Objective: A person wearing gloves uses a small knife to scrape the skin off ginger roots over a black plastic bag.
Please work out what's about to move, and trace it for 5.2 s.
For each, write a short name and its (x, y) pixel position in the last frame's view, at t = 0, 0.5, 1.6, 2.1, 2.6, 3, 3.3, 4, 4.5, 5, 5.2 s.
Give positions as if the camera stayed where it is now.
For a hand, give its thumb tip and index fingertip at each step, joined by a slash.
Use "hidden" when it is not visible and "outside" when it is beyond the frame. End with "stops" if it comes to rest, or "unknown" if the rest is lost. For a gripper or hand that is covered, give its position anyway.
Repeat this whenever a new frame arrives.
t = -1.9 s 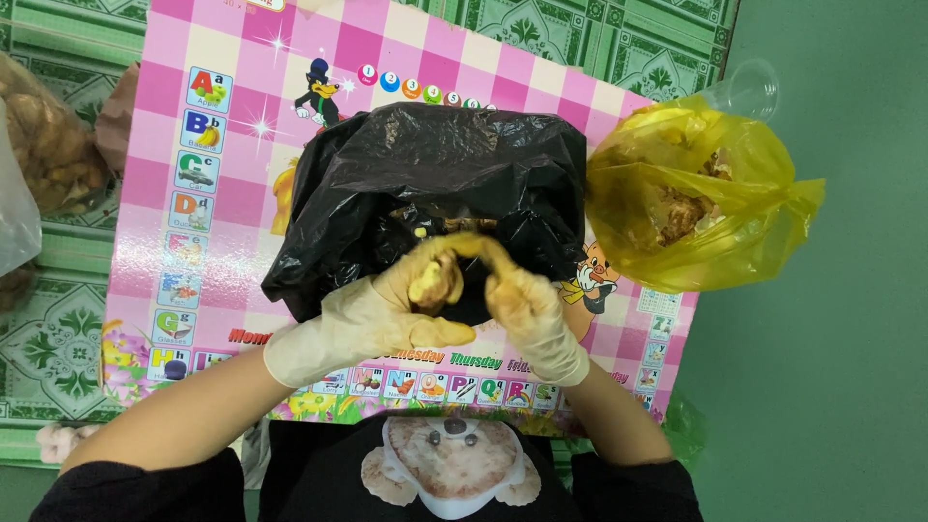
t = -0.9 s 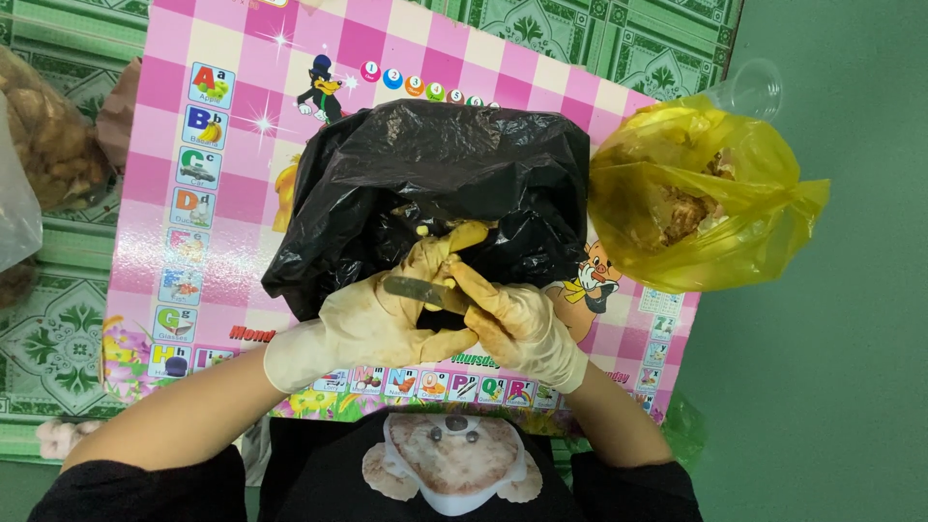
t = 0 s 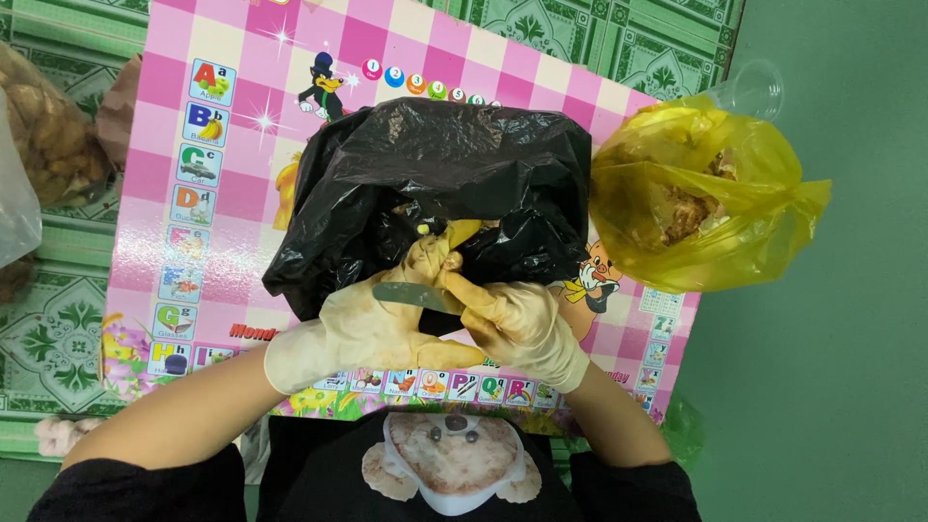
partly peeled ginger root: (448, 271) (441, 264) (431, 259) (443, 267) (435, 268) (429, 243) (455, 239) (451, 250) stops
small knife with orange handle: (439, 300) (457, 296) (471, 241) (443, 296) (491, 255) (487, 252) (486, 246) (475, 256) (487, 252) (472, 290) (471, 281)
left hand: (474, 354)/(464, 237) (478, 355)/(452, 219) (461, 281)/(451, 204) (432, 319)/(433, 237) (433, 255)/(462, 231) (390, 258)/(409, 250) (441, 217)/(439, 250) (457, 283)/(456, 233) (462, 260)/(468, 216) (467, 276)/(466, 216) (470, 283)/(468, 220)
right hand: (476, 303)/(454, 268) (483, 304)/(480, 257) (492, 281)/(484, 244) (474, 306)/(468, 269) (504, 284)/(495, 243) (509, 278)/(485, 263) (497, 277)/(486, 239) (501, 297)/(495, 257) (501, 274)/(487, 239) (483, 312)/(485, 253) (488, 310)/(489, 253)

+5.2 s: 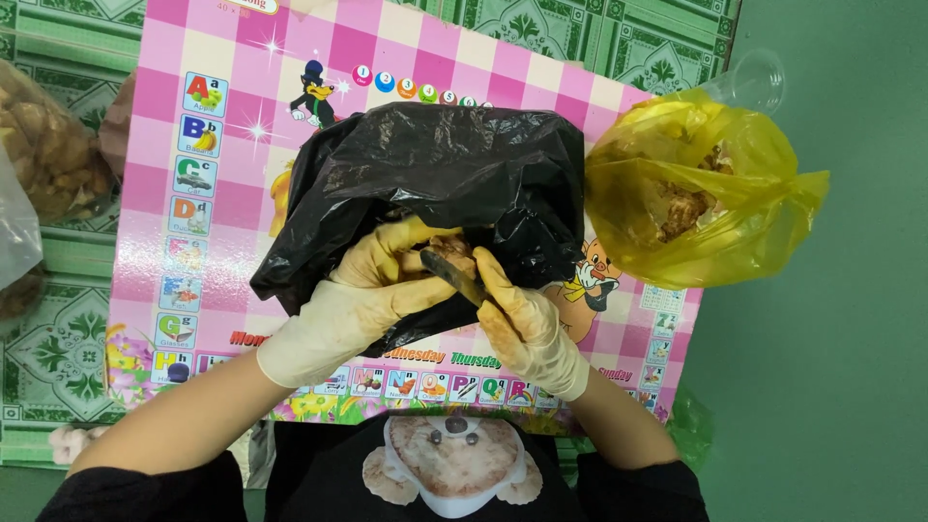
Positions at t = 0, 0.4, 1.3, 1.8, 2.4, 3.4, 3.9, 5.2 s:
partly peeled ginger root: (448, 255) (444, 261) (439, 260) (439, 254) (445, 265) (440, 272) (445, 275) (438, 241)
small knife with orange handle: (465, 286) (462, 294) (473, 265) (483, 253) (461, 301) (449, 301) (448, 301) (478, 230)
left hand: (461, 289)/(458, 226) (462, 299)/(462, 231) (466, 286)/(466, 249) (457, 278)/(461, 248) (456, 315)/(460, 261) (447, 298)/(449, 243) (446, 290)/(453, 253) (443, 258)/(429, 218)
right hand: (483, 314)/(483, 257) (482, 316)/(483, 265) (485, 288)/(476, 262) (492, 296)/(484, 247) (476, 316)/(475, 263) (462, 319)/(467, 271) (467, 316)/(477, 269) (514, 266)/(500, 243)

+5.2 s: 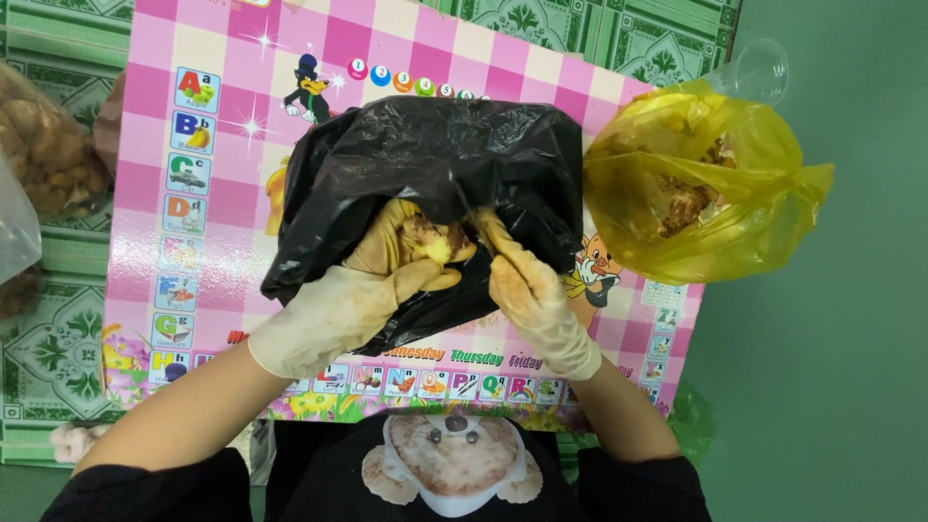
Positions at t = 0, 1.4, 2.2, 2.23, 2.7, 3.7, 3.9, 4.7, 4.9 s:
partly peeled ginger root: (435, 241) (444, 248) (437, 241) (437, 241) (443, 252) (439, 255) (443, 256) (443, 260) (438, 254)
small knife with orange handle: (477, 228) (441, 278) (491, 235) (491, 234) (448, 280) (467, 251) (474, 254) stops
left hand: (441, 258)/(426, 218) (415, 254)/(424, 198) (443, 268)/(449, 201) (443, 267)/(448, 200) (447, 286)/(446, 217) (465, 291)/(457, 252) (464, 290)/(464, 255) (457, 293)/(458, 252) (460, 287)/(455, 232)
right hand: (513, 264)/(499, 241) (472, 293)/(472, 261) (519, 263)/(492, 238) (515, 264)/(491, 236) (471, 302)/(474, 247) (483, 276)/(475, 243) (490, 282)/(483, 242) (492, 268)/(486, 238) (496, 270)/(490, 230)

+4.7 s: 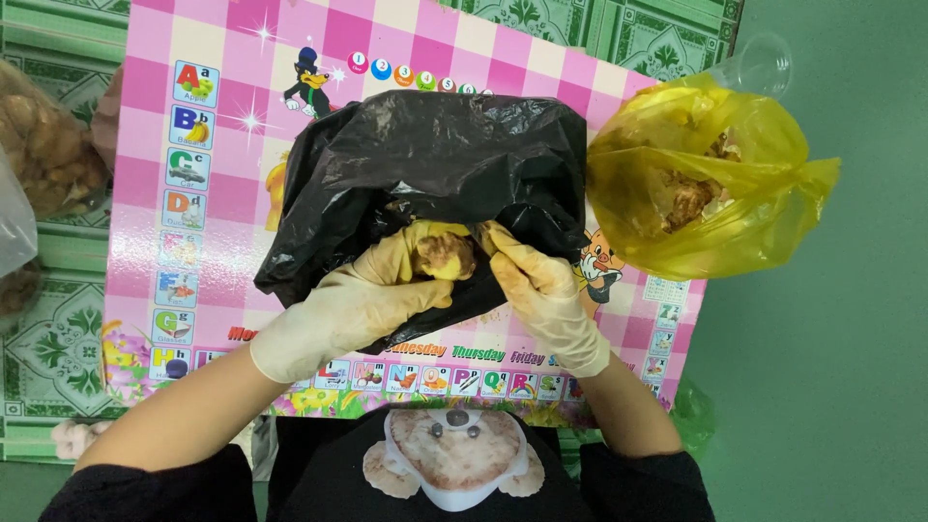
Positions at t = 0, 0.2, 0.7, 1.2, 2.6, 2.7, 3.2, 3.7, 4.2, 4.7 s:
small knife with orange handle: (486, 248) (481, 249) (455, 270) (443, 271) (446, 270) (444, 263) (446, 244) (463, 248) (445, 279) (474, 267)
left hand: (458, 290)/(460, 249) (461, 284)/(457, 229) (461, 276)/(448, 225) (449, 294)/(456, 251) (444, 294)/(457, 264) (441, 286)/(457, 264) (448, 292)/(466, 285) (444, 282)/(442, 248) (459, 297)/(465, 246) (451, 301)/(453, 233)
right hand: (493, 265)/(487, 234) (497, 267)/(492, 227) (483, 290)/(484, 231) (468, 287)/(470, 243) (472, 287)/(465, 246) (471, 281)/(465, 242) (471, 273)/(466, 239) (482, 282)/(478, 236) (473, 304)/(468, 245) (490, 302)/(478, 246)

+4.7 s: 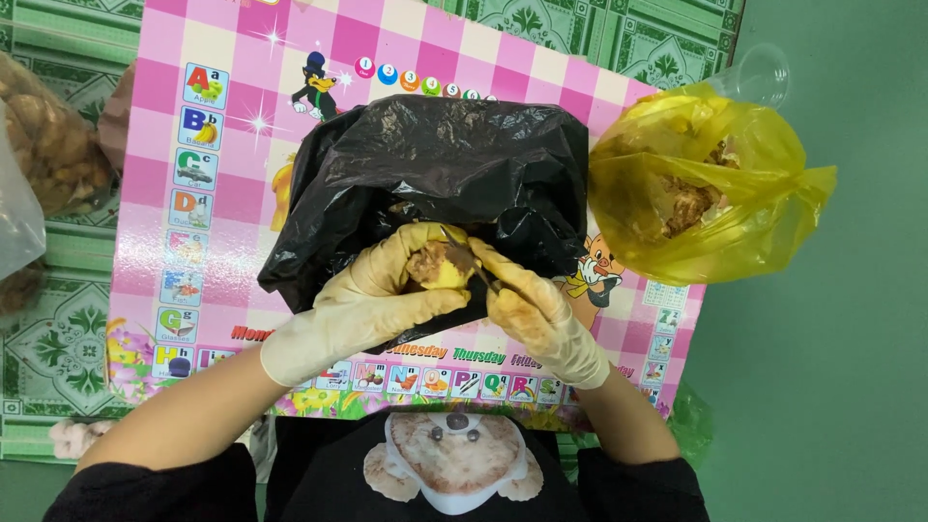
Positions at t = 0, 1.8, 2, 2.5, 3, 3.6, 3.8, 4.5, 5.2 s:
partly peeled ginger root: (441, 265) (441, 270) (441, 268) (436, 280) (438, 265) (440, 289) (439, 291) (433, 288) (431, 264)
small knife with orange handle: (476, 268) (449, 270) (441, 278) (442, 257) (476, 265) (465, 305) (466, 314) (451, 301) (466, 262)
left hand: (453, 302)/(456, 234) (431, 275)/(441, 241) (436, 262)/(454, 243) (450, 303)/(452, 273) (450, 287)/(456, 243) (456, 348)/(471, 273) (457, 351)/(470, 282) (447, 282)/(441, 269) (450, 271)/(442, 250)
right hand: (491, 303)/(480, 248) (475, 295)/(467, 243) (472, 300)/(466, 247) (466, 286)/(462, 251) (488, 296)/(482, 235) (502, 313)/(475, 267) (504, 320)/(474, 276) (485, 318)/(455, 280) (489, 292)/(467, 242)

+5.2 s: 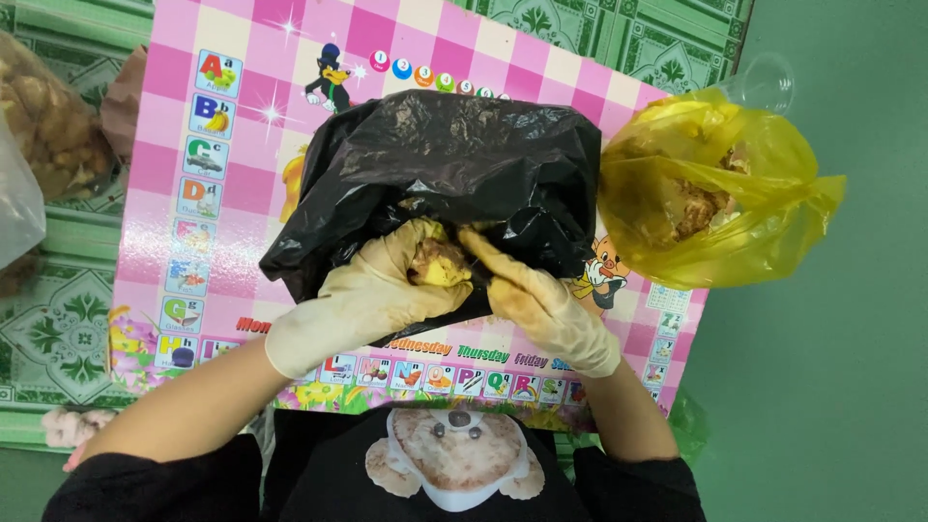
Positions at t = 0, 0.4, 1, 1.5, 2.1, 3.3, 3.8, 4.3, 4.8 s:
partly peeled ginger root: (439, 264) (439, 293) (438, 288) (441, 282) (437, 266) (424, 260) (410, 272) hidden hidden
small knife with orange handle: (476, 262) (455, 327) (450, 306) (448, 280) (468, 260) (475, 247) (470, 235) (463, 231) (485, 249)
left hand: (459, 271)/(450, 250) (462, 275)/(460, 270) (434, 307)/(458, 275) (457, 306)/(468, 280) (449, 316)/(453, 294) (438, 266)/(421, 240) (418, 268)/(391, 224) (393, 209)/(400, 218) (431, 266)/(416, 260)
right hand: (498, 294)/(477, 243) (486, 325)/(458, 271) (480, 315)/(461, 267) (476, 298)/(467, 270) (497, 279)/(473, 248) (489, 265)/(473, 228) (480, 257)/(472, 231) (464, 219)/(486, 211) (527, 314)/(523, 306)

